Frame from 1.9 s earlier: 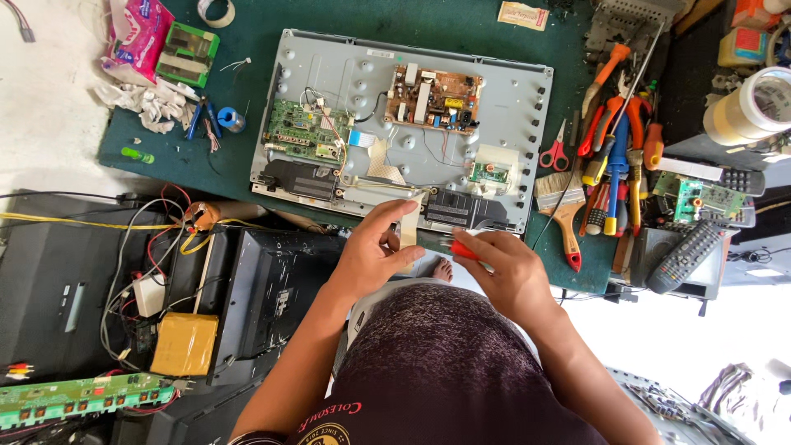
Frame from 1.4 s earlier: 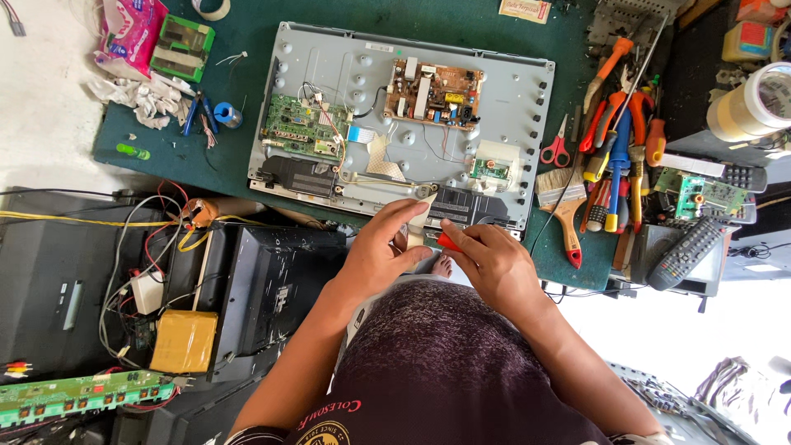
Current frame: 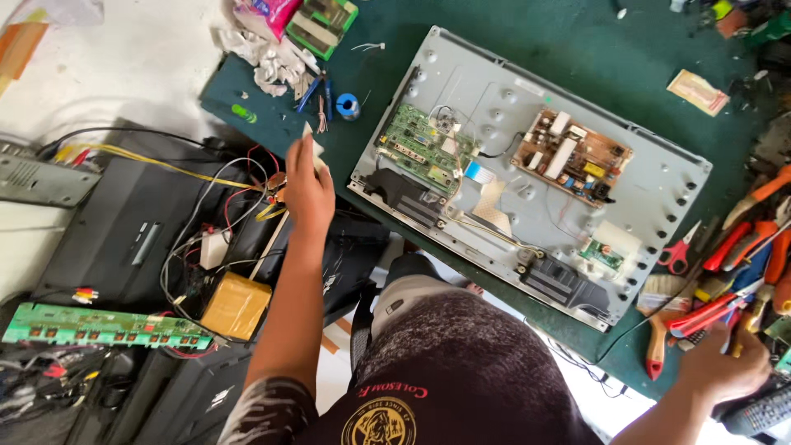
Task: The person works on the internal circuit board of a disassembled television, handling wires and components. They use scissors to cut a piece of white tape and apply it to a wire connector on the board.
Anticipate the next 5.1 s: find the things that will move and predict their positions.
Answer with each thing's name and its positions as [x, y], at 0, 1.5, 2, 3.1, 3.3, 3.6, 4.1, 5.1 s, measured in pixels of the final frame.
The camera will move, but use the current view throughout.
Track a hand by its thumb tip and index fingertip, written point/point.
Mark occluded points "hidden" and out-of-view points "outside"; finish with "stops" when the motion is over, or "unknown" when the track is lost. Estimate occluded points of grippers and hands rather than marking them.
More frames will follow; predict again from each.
piece of white tape: hidden [488, 188] [473, 159] [450, 126] [470, 114] [475, 127] [458, 125] [454, 121]
left hand: [324, 167]/[311, 137] [448, 131]/[444, 124] [443, 138]/[443, 136] [445, 134]/[448, 131] [452, 131]/[455, 132] [461, 136]/[468, 139] [456, 132]/[454, 135] [456, 131]/[455, 134]
right hand: [729, 326]/[738, 330] [490, 194]/[495, 191] [477, 164]/[482, 163] [455, 116]/[458, 118] [475, 118]/[480, 122] [483, 130]/[486, 133] [468, 121]/[470, 119] [462, 111]/[464, 112]

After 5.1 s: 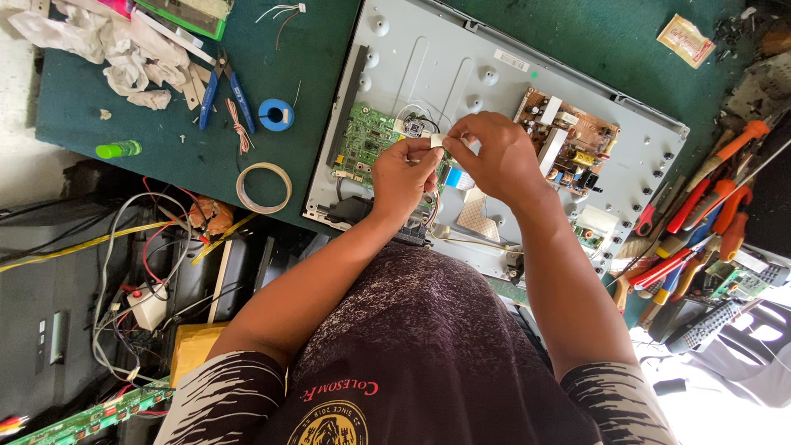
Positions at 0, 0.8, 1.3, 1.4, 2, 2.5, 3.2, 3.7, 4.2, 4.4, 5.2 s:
left hand: [440, 149]/[434, 146] [439, 150]/[434, 146] [440, 149]/[435, 145] [439, 149]/[434, 144] [439, 146]/[434, 145] [437, 148]/[433, 142] [429, 141]/[430, 138] [427, 139]/[431, 137] [424, 140]/[430, 136] stops
right hand: [451, 137]/[454, 137] [446, 135]/[450, 136] [446, 133]/[451, 133] [441, 137]/[453, 121] [438, 142]/[436, 141] [439, 140]/[438, 137] [439, 140]/[440, 133] [441, 138]/[441, 133] [446, 134]/[445, 141] stops

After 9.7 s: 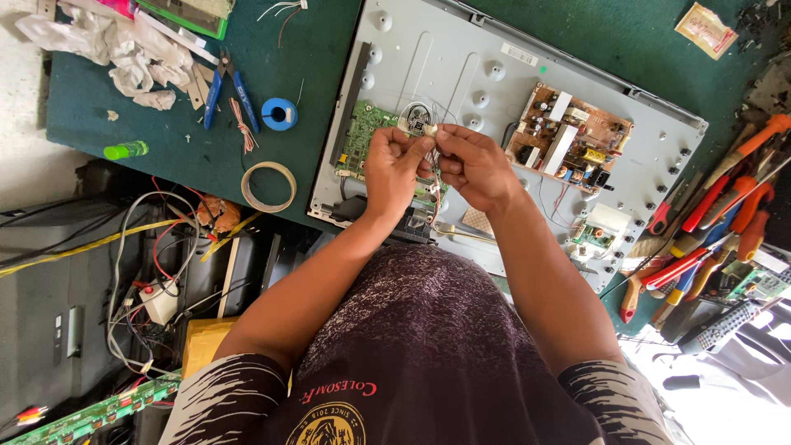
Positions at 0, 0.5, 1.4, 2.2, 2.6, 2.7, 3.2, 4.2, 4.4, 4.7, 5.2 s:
piece of white tape: [430, 130] [441, 130] [450, 136] [448, 137] [447, 141] [446, 140] [444, 147] stops
wire bundle with white connector: [433, 143] [441, 143] [450, 143] [447, 142] [447, 145] [446, 145] [443, 151] stops
left hand: [425, 141]/[409, 140] [426, 137]/[425, 126] [450, 131]/[446, 128] [445, 132]/[440, 130] [443, 139]/[437, 134] [443, 141]/[436, 136] [444, 152]/[438, 142] [435, 154]/[436, 147] [435, 150]/[437, 146] [434, 152]/[436, 145] [436, 145]/[440, 135]
right hand: [440, 135]/[432, 132] [449, 133]/[444, 144] [446, 148]/[458, 135] [450, 142]/[456, 137] [449, 145]/[457, 141] [446, 147]/[456, 143] [447, 152]/[451, 154] [446, 153]/[448, 156] [447, 153]/[450, 154] [440, 158]/[450, 150] [441, 159]/[449, 153]

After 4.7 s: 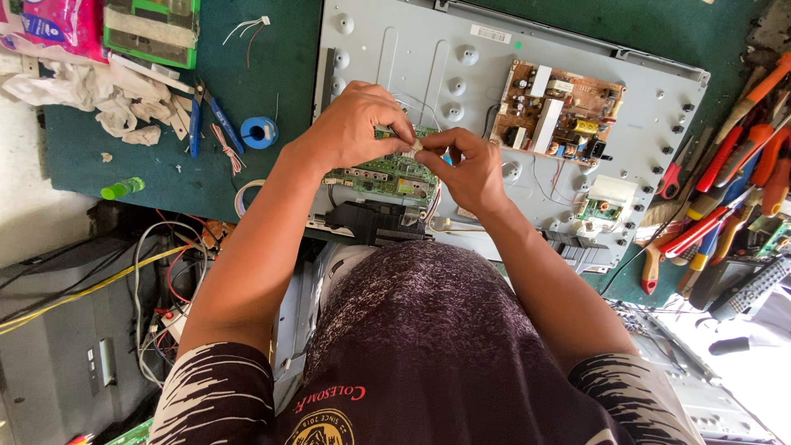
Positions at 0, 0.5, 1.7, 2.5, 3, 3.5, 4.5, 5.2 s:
piece of white tape: [415, 147] [415, 146] [418, 147] [416, 145] [417, 144] [421, 142] [445, 137] [433, 129]
wire bundle with white connector: [417, 151] [415, 150] [418, 150] [416, 149] [419, 147] [422, 147] [446, 142] [435, 143]
left hand: [410, 150]/[410, 143] [409, 143]/[411, 132] [411, 149]/[413, 141] [403, 140]/[386, 122] [409, 135]/[386, 121] [410, 133]/[388, 122] [427, 122]/[438, 107] [397, 122]/[425, 95]
right hand: [418, 155]/[426, 145] [418, 155]/[426, 148] [421, 154]/[428, 148] [421, 153]/[433, 147] [429, 151]/[435, 143] [432, 149]/[440, 140] [453, 141]/[461, 137] [468, 206]/[471, 197]

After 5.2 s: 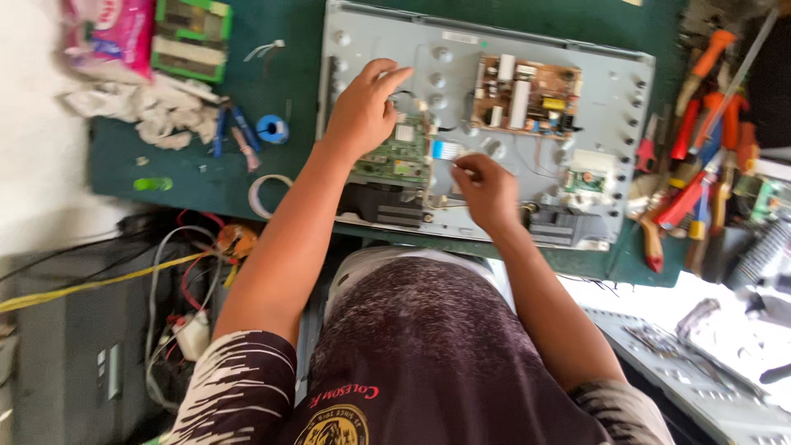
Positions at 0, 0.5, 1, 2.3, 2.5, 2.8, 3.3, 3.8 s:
roll of masking tape: [271, 197] [270, 196] [386, 215] [551, 280] [587, 295] [576, 306] [554, 291] [549, 290]
red utility knife: [684, 203] [684, 203] [684, 203] [684, 203] [684, 203] [684, 203] [694, 182] [660, 276]
left hand: [386, 98]/[407, 70] [282, 215]/[273, 198] [382, 236]/[379, 233] [577, 294]/[568, 276] [609, 307]/[617, 292] [604, 306]/[612, 286] [576, 299]/[567, 260] [567, 300]/[560, 259]
right hand: [455, 171]/[458, 166] [495, 220]/[502, 210] [423, 244]/[431, 193] [606, 268]/[612, 266] [624, 277]/[629, 273] [666, 239]/[667, 226] [676, 186]/[695, 184] [641, 290]/[646, 254]

